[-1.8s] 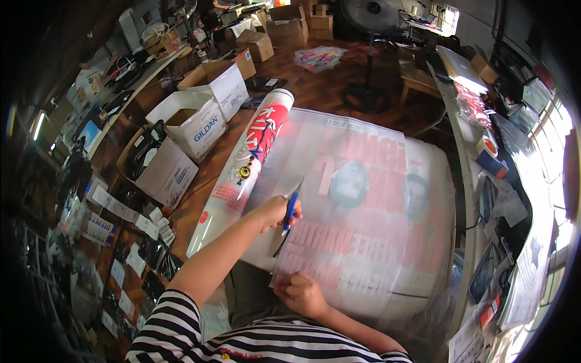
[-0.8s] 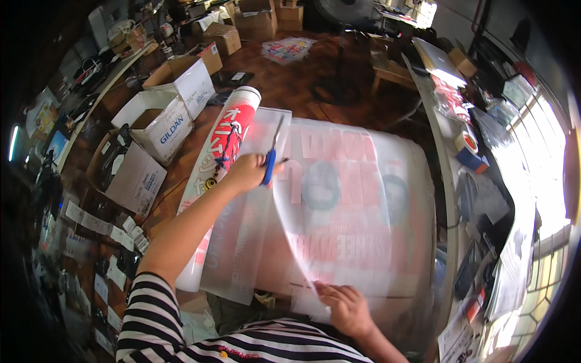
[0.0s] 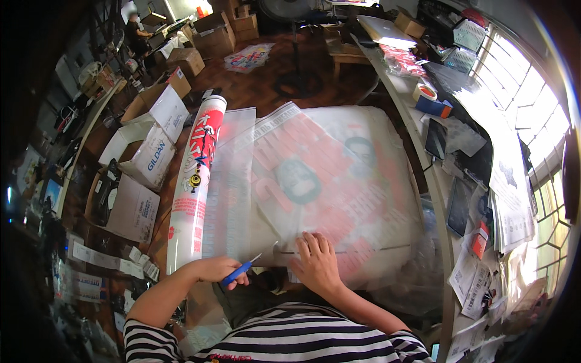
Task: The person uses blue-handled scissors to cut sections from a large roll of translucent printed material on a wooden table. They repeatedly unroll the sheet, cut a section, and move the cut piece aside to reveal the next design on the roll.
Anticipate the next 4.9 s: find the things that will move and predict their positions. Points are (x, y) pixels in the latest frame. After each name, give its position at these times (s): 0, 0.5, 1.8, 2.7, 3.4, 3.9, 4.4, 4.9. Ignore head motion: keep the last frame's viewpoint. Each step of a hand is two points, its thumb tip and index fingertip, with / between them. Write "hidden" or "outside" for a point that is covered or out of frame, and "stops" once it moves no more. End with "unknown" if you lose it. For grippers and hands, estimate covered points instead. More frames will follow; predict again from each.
blue-handled scissors: (246, 267) (254, 271) (276, 255) (308, 232) (358, 192) (291, 281) (282, 293) (283, 293)
film strip with red lettering: (350, 213) (345, 217) (347, 219) (345, 216) (343, 224) stops
film strip with red lettering: (372, 243) (371, 243) (371, 248) (364, 248) stops
left hand: (239, 282)/(245, 283) (250, 283)/(254, 284) (273, 266)/(275, 268) (305, 240)/(300, 245) (358, 202)/(355, 207) (282, 298)/(288, 285) (279, 306)/(278, 305) (274, 307)/(276, 298)
right hand: (296, 260)/(301, 241) (304, 262)/(304, 251) (296, 263)/(299, 249) (293, 263)/(296, 250) (292, 265)/(295, 249) (329, 291)/(327, 280) (325, 290)/(323, 282) (325, 290)/(322, 282)

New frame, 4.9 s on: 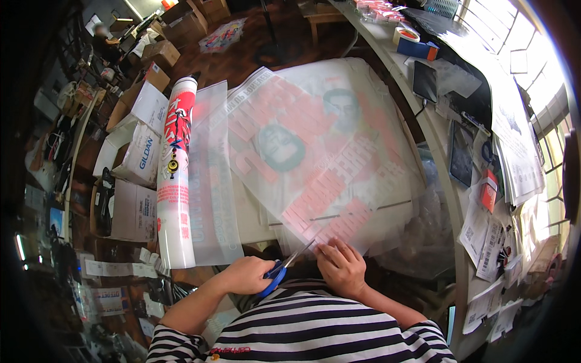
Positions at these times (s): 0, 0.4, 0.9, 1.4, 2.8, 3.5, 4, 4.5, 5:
blue-handled scissors: (282, 268) (281, 268) (281, 267) (282, 267) (285, 264) (294, 257) (332, 217) (391, 181) (304, 151)
film strip with red lettering: (329, 187) (327, 187) (328, 187) (328, 187) (327, 185) (326, 188) (326, 183) (344, 163) (322, 182)
film strip with red lettering: (360, 211) (358, 211) (358, 211) (358, 211) (357, 208) (357, 211) (366, 217) (360, 224) (360, 221)
left hand: (274, 285)/(276, 275) (279, 283)/(276, 281) (276, 281)/(274, 278) (274, 282)/(275, 277) (282, 275)/(279, 272) (292, 266)/(287, 268) (327, 226)/(318, 233) (388, 195)/(387, 204) (313, 172)/(295, 166)
right hand: (323, 260)/(320, 252) (322, 261)/(319, 250) (319, 259)/(314, 248) (318, 259)/(313, 250) (317, 258)/(313, 249) (317, 258)/(313, 248) (315, 260)/(310, 250) (317, 266)/(315, 255) (384, 217)/(411, 203)

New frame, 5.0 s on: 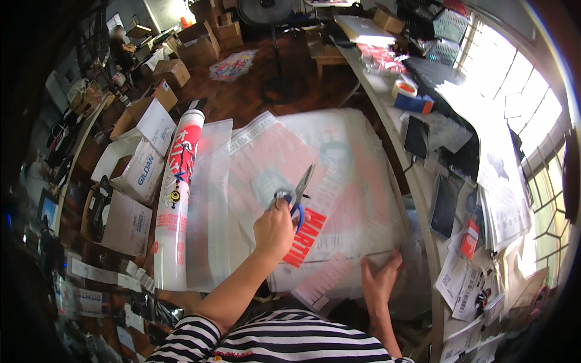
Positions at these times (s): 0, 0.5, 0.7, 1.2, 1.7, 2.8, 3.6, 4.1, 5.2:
blue-handled scissors: (297, 200) (288, 204) (302, 197) (269, 193) (140, 250) (318, 193) (171, 292) (174, 282) (246, 315)
roll of printed film: (177, 195) (177, 195) (177, 195) (177, 195) (177, 195) (177, 195) (177, 195) (172, 211) (181, 197)
film strip with red lettering: (310, 229) (319, 212) (314, 219) (293, 200) (153, 212) (332, 180) hidden hidden hidden
film strip with red lettering: (340, 268) (340, 268) (343, 261) (347, 198) (294, 156) hidden hidden hidden hidden
film sheet with slogan text: hidden hidden hidden hidden hidden hidden (211, 201) (223, 207) (270, 209)
left hand: (304, 219)/(287, 213) (298, 219)/(282, 213) (310, 215)/(291, 205) (284, 205)/(270, 201) (173, 239)/(162, 240) (307, 196)/(313, 190) (182, 303)/(162, 284) (181, 277)/(156, 273) (252, 328)/(254, 323)
right hand: (366, 263)/(393, 251) (391, 241)/(406, 236) (385, 240)/(401, 236) (366, 155)/(370, 145) (293, 153)/(308, 142) (380, 174)/(388, 158) (222, 208)/(232, 214) (249, 167)/(264, 170) (258, 286)/(250, 277)

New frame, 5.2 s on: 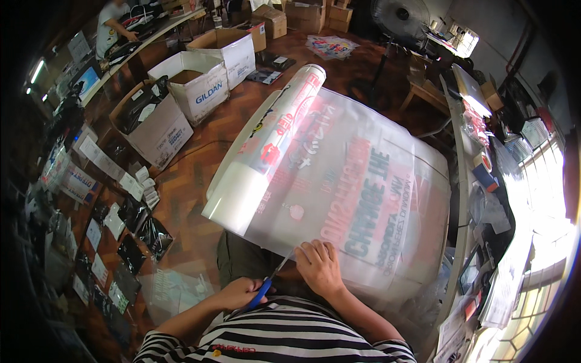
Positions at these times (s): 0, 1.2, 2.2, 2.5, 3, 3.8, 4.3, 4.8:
blue-handled scissors: (266, 284) (303, 210) (358, 77) (329, 107) (208, 182) (230, 222) (224, 214) (211, 205)
roll of printed film: (270, 143) (270, 143) (270, 143) (270, 143) (270, 143) (270, 143) (274, 141) (256, 141)
film sheet with slogan text: (368, 200) (368, 197) (371, 179) (367, 192) (396, 208) (425, 228) stops
film sheet with demon mask print: hidden hidden hidden hidden hidden (316, 155) (315, 145) (365, 152)
left hand: (267, 300)/(267, 295) (308, 220)/(306, 225) (359, 87)/(356, 90) (328, 118)/(325, 120) (217, 199)/(215, 194) (219, 234)/(217, 205) (221, 218)/(213, 203) (211, 215)/(198, 198)
right hand: (301, 262)/(300, 250) (296, 263)/(298, 261) (309, 263)/(308, 257) (379, 237)/(404, 225) (433, 241)/(445, 230) (340, 194)/(343, 189) (324, 138)/(325, 142) (434, 186)/(431, 188)

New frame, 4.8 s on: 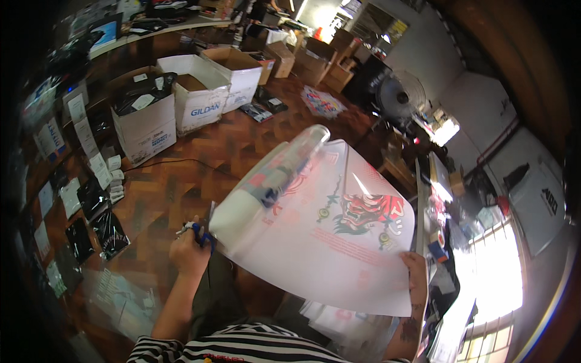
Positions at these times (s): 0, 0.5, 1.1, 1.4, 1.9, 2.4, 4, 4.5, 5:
blue-handled scissors: (206, 231) (218, 295) (311, 337) (314, 340) (316, 336) (340, 313) (354, 279) (338, 265) (308, 271)
roll of printed film: (268, 186) (282, 189) stops
film sheet with demon mask print: (350, 218) (337, 230) (353, 235) (356, 237) (355, 235) (349, 230) (349, 226) (346, 224) (345, 224)
left hand: (203, 241)/(196, 221) (224, 305)/(228, 292) (304, 351)/(297, 357) (315, 352)/(312, 355) (316, 352)/(313, 349) (343, 327)/(341, 327) (368, 280)/(369, 281) (352, 262)/(353, 264) (321, 278)/(320, 280)
right hand: (401, 253)/(397, 255) (371, 282)/(365, 287) (346, 316)/(336, 319) (346, 316)/(337, 319) (345, 317)/(336, 321) (340, 319)/(334, 320) (364, 279)/(361, 287) stops

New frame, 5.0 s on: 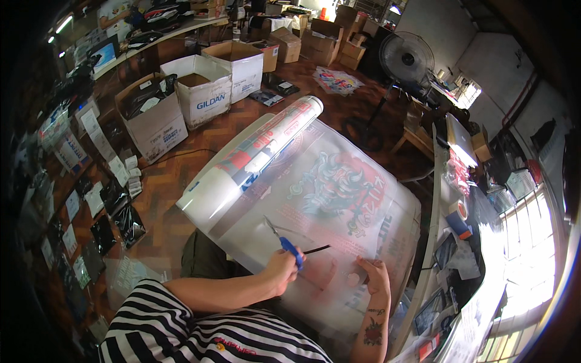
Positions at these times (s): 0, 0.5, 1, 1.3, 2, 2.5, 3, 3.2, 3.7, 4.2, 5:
blue-handled scissors: (286, 244) (258, 237) (258, 241) (265, 221) (292, 171) (328, 137) (288, 124) (238, 146) (187, 196) (179, 201) (189, 213)
film sheet with demon mask print: (336, 192) (335, 196) (335, 198) (337, 195) (338, 198) (343, 194) (337, 197) (337, 198) (340, 197) (340, 199) (355, 233)
left hand: (301, 252)/(300, 255) (258, 253)/(263, 256) (259, 257)/(260, 258) (263, 229)/(262, 237) (293, 180)/(290, 185) (328, 142)/(326, 146) (291, 131)/(293, 133) (236, 164)/(241, 155) (193, 216)/(187, 194) (188, 219)/(181, 201) (194, 230)/(189, 206)
right hand: (360, 258)/(356, 264) (361, 264)/(367, 266) (276, 229)/(281, 218) (278, 231)/(281, 220) (273, 234)/(278, 226) (273, 235)/(278, 224) (349, 265)/(373, 263) (350, 265)/(372, 265) (354, 259)/(374, 263) (338, 269)/(371, 277) (382, 310)/(379, 316)

